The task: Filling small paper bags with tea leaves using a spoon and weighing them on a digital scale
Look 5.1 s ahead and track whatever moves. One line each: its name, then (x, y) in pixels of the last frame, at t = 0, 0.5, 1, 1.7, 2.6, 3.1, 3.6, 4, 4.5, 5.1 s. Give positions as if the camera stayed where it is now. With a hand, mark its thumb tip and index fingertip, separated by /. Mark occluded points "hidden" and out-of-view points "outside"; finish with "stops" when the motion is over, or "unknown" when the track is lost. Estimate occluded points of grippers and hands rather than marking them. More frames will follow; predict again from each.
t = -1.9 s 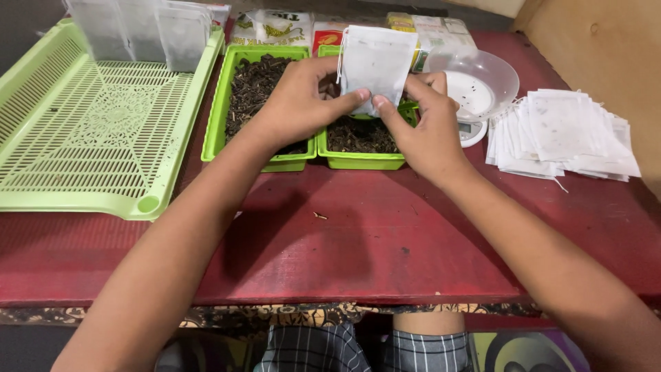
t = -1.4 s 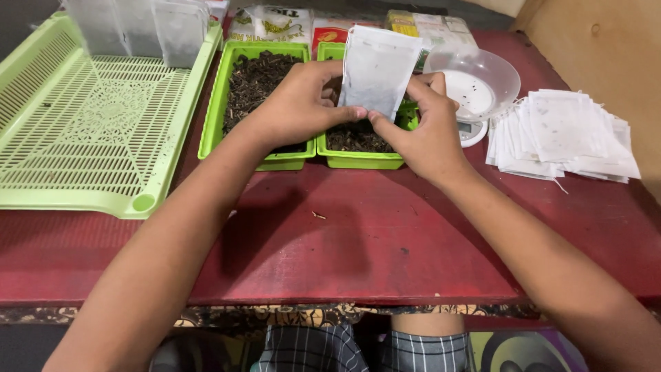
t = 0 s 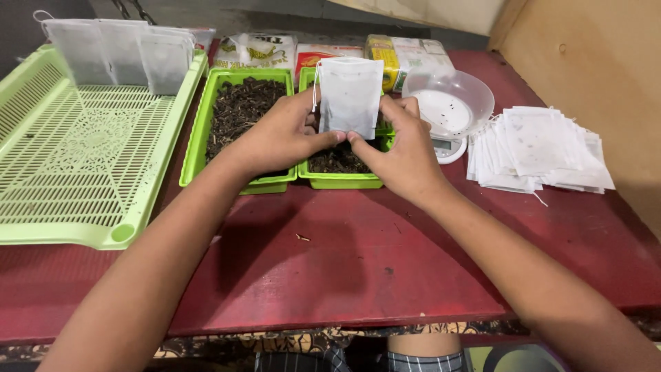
filled white paper tea bag: (349, 98) (353, 96) (348, 105) (357, 101) (353, 106) (353, 110) (354, 112) (354, 108) (388, 110) (479, 69)
left hand: (343, 136)/(346, 105) (346, 134)/(346, 110) (341, 124)/(341, 112) (342, 132)/(345, 106) (340, 119)/(345, 98) (342, 116)/(348, 100) (344, 119)/(348, 106) (346, 134)/(345, 108) (371, 115)/(364, 108) (449, 66)/(445, 66)
right hand: (355, 139)/(363, 120) (363, 126)/(359, 118) (361, 128)/(355, 119) (360, 124)/(361, 114) (372, 123)/(365, 120) (367, 125)/(358, 115) (365, 124)/(358, 117) (367, 123)/(362, 121) (405, 84)/(403, 88) (474, 70)/(506, 24)

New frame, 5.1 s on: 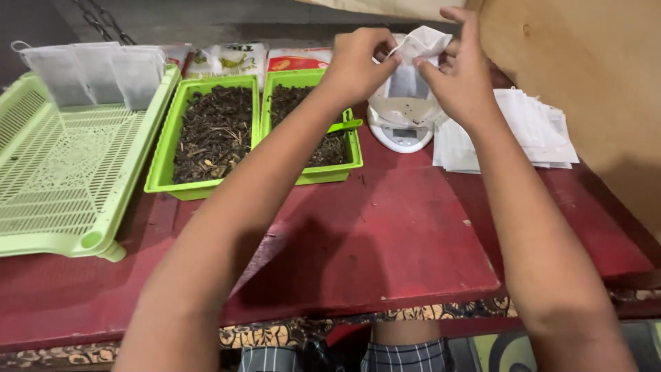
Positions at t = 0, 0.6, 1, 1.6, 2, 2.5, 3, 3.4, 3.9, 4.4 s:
filled white paper tea bag: (415, 60) (413, 81) (396, 91) stops
left hand: (398, 60)/(395, 60) (379, 74)/(387, 73) (374, 54)/(370, 40) (309, 95)/(305, 86) (312, 92)/(312, 81) (315, 99)/(314, 90) (318, 110)/(317, 99) (319, 113)/(319, 96) (281, 101)/(298, 110) (289, 100)/(291, 112)
right hand: (418, 62)/(438, 15) (430, 83)/(443, 41) (423, 66)/(434, 71) (351, 86)/(365, 80) (401, 65)/(408, 65) (462, 58)/(457, 61) (504, 82)/(490, 53) (518, 82)/(509, 60) (499, 81)/(484, 68) (497, 81)/(487, 67)

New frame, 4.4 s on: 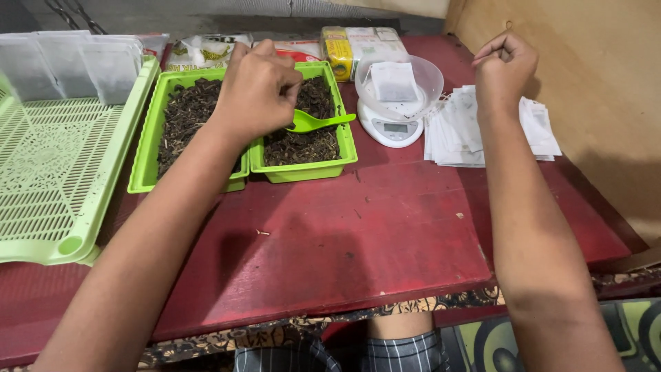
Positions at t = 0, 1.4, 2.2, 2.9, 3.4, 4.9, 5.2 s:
left hand: (280, 90)/(283, 103) (301, 102)/(299, 94) (302, 106)/(301, 96) stops
right hand: (487, 73)/(477, 59) (457, 34)/(489, 38) (478, 50)/(491, 32) (456, 36)/(490, 28) (480, 39)/(480, 35) (470, 77)/(460, 82) (435, 60)/(431, 66)

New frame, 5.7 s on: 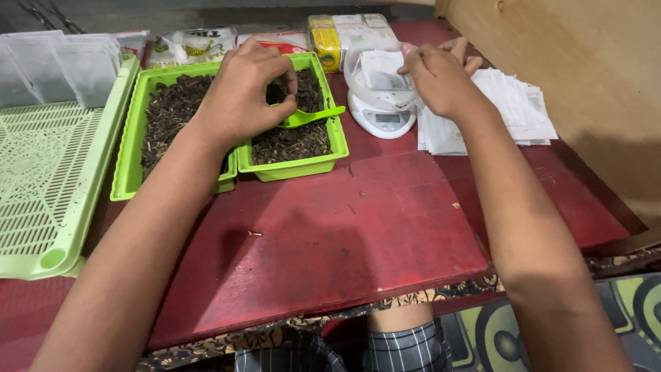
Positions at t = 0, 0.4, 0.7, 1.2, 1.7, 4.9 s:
filled white paper tea bag: (383, 70) (375, 47) (359, 33) (275, 51) (120, 79) (58, 77)
left hand: (291, 104)/(289, 95) (289, 82)/(294, 54) (292, 62)/(290, 38) (258, 34)/(257, 33) (94, 63)/(90, 54) (4, 93)/(3, 93)
right hand: (407, 46)/(400, 80) outside/(399, 31) outside/(388, 11) (314, 44)/(304, 37) (145, 67)/(141, 61) unknown

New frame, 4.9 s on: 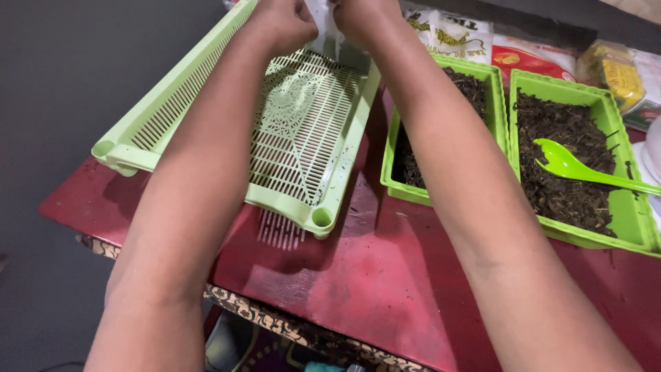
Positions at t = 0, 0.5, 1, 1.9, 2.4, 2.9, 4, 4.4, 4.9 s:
filled white paper tea bag: (324, 25) (327, 32) (326, 31) (321, 21) (348, 32) stops
left hand: (304, 33)/(305, 33) (321, 30)/(317, 25) (310, 30)/(314, 30) (323, 50)/(322, 56) unknown

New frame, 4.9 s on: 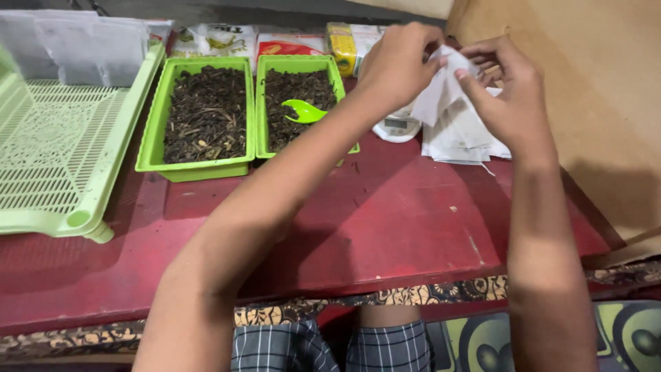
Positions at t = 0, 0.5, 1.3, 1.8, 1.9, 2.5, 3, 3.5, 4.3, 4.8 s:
empty white paper tea bag: (442, 87) (333, 81) (288, 97) (295, 102) (291, 103) (307, 97) (307, 103) (298, 103) (253, 73) (257, 77)
green plastic spoon: (307, 113) (307, 113) hidden hidden hidden hidden hidden hidden (320, 103) (325, 71)
left hand: (445, 59)/(441, 56) (341, 54)/(320, 65) (295, 71)/(296, 85) (299, 77)/(299, 66) (295, 74)/(295, 59) (322, 129)/(316, 56) (333, 126)/(325, 72) (323, 114)/(328, 79) (260, 48)/(271, 59) (272, 60)/(277, 59)
right hand: (461, 72)/(466, 55) (355, 83)/(357, 64) (316, 90)/(312, 81) (323, 103)/(319, 95) (320, 106)/(316, 93) (328, 102)/(323, 92) (323, 99)/(321, 101) (323, 90)/(320, 87) (339, 90)/(346, 85) (333, 58)/(323, 42)

